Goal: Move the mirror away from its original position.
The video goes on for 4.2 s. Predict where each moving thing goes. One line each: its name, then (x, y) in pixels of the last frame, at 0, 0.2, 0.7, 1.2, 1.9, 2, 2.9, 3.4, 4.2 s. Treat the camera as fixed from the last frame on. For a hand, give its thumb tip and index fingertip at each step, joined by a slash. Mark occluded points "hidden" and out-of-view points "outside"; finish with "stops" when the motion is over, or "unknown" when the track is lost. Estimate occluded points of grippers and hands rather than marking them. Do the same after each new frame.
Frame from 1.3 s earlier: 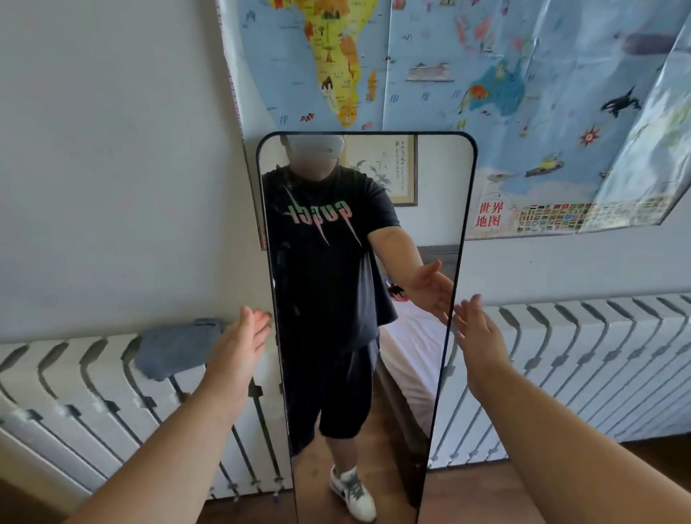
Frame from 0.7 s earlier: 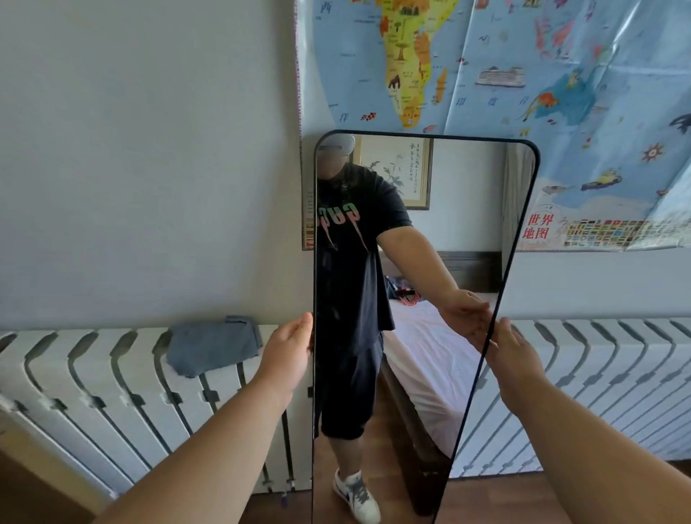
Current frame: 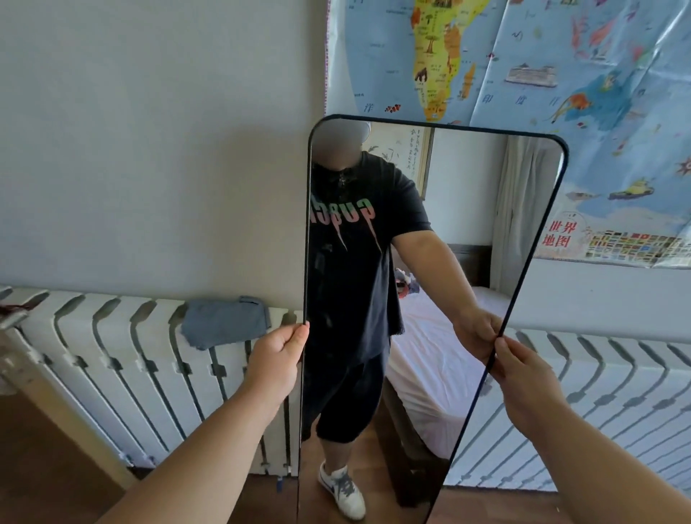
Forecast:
black-framed full-length mirror: (406, 319) (373, 316) (162, 370) outside hidden hidden hidden hidden hidden
left hand: (303, 324)/(309, 325) (259, 343)/(268, 343) outside unknown
right hand: (499, 343)/(491, 335) (465, 331)/(457, 326) (296, 336)/(284, 339) outside unknown

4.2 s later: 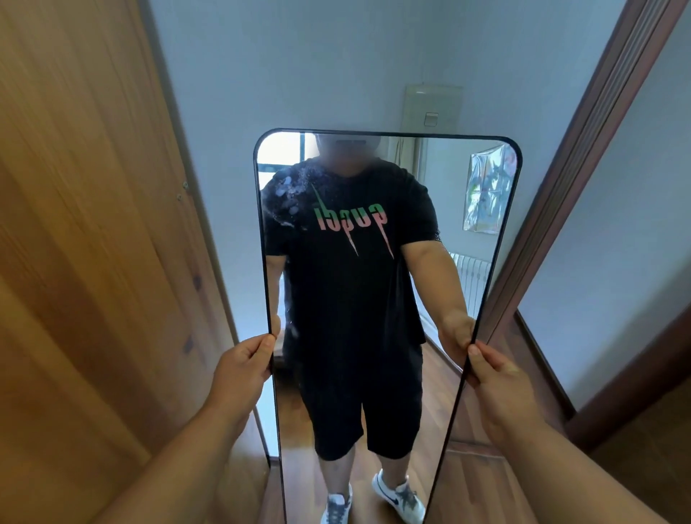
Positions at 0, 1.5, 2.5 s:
left hand: (271, 332)/(288, 347) (281, 308)/(285, 323) (281, 310)/(289, 321)
right hand: (471, 346)/(467, 340) (461, 324)/(457, 322) (465, 323)/(457, 324)

